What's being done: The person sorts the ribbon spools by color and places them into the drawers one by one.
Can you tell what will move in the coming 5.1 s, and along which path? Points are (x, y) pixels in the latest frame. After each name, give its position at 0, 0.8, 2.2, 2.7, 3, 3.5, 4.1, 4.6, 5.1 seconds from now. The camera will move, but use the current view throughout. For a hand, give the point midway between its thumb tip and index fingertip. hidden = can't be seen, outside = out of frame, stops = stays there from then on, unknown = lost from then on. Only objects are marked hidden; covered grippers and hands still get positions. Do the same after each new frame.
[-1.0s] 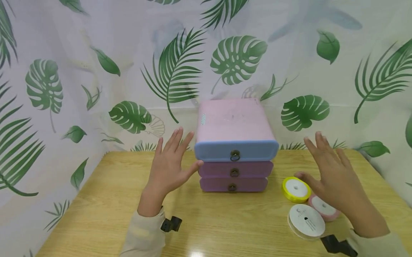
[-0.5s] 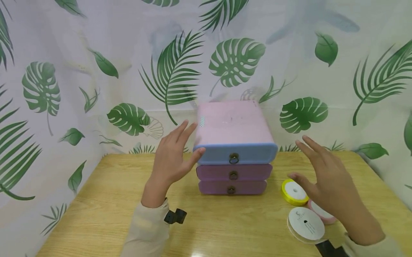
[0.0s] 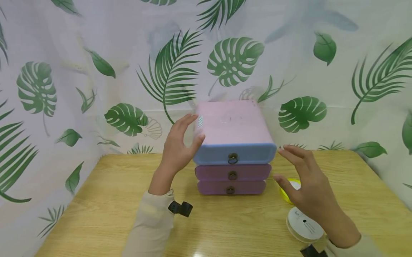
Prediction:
blue plastic drawer: (234, 153) (234, 153) (234, 153) (234, 154) (234, 154) (235, 157) (237, 167) (239, 174) (240, 178)
left hand: (209, 125) (211, 129) (208, 132) stops
right hand: (278, 160) (251, 163) (240, 161) (235, 160) (233, 160) (235, 164) (237, 179) (240, 193) (241, 201)

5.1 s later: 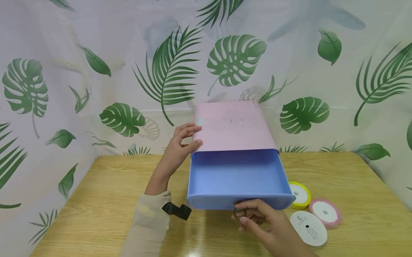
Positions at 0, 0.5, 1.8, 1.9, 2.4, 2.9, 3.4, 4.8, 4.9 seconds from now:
white ribbon spool: (308, 228) (308, 228) (308, 228) (308, 228) (308, 228) (309, 231) (308, 229) (313, 221) (315, 217)
right hand: (242, 206) (248, 210) (313, 222) (313, 222) (309, 221) (305, 221) (303, 220) (309, 210) (311, 207)

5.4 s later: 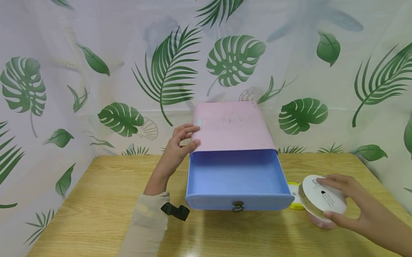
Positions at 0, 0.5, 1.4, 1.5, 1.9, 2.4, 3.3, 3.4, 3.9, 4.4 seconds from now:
white ribbon spool: (323, 198) (327, 182) (288, 167) (282, 167) (260, 171) (250, 173) (242, 174) (242, 174) (241, 180) (241, 180)
right hand: (318, 193) (322, 179) (287, 168) (282, 168) (262, 173) (252, 174) (245, 171) (246, 172) (246, 170) (258, 167)

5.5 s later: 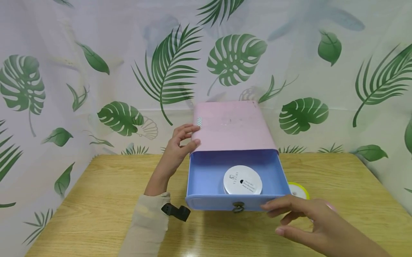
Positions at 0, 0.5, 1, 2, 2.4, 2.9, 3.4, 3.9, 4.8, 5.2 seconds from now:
blue plastic drawer: (239, 182) (239, 182) (239, 182) (240, 182) (239, 179) (238, 173) (236, 168) (236, 162) (235, 157) (235, 158)
right hand: (272, 212) (265, 217) (257, 213) (240, 209) (238, 199) (236, 185) (235, 175) (235, 167) (235, 165) (242, 168)

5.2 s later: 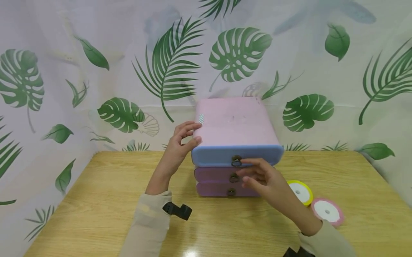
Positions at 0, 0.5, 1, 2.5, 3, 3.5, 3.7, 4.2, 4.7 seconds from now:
purple plastic drawer: (234, 176) (234, 176) (234, 176) (236, 180) (238, 186) (238, 193) stops
right hand: (245, 167) (246, 176) (242, 178) (237, 184) (239, 193) (239, 208) (241, 212) (245, 215) (263, 218)

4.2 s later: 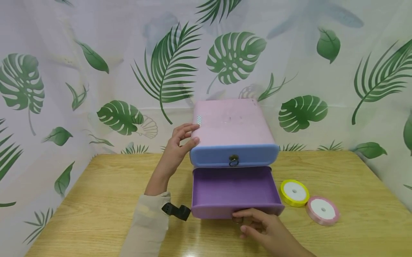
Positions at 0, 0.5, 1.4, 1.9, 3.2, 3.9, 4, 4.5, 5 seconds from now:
pink ribbon spool: (323, 211) (323, 211) (323, 211) (323, 211) (323, 210) (324, 203) (323, 201) (312, 195) (292, 190)
right hand: (242, 214) (261, 216) (317, 192) (319, 198) (319, 207) (320, 200) (319, 199) (309, 194) (292, 192)

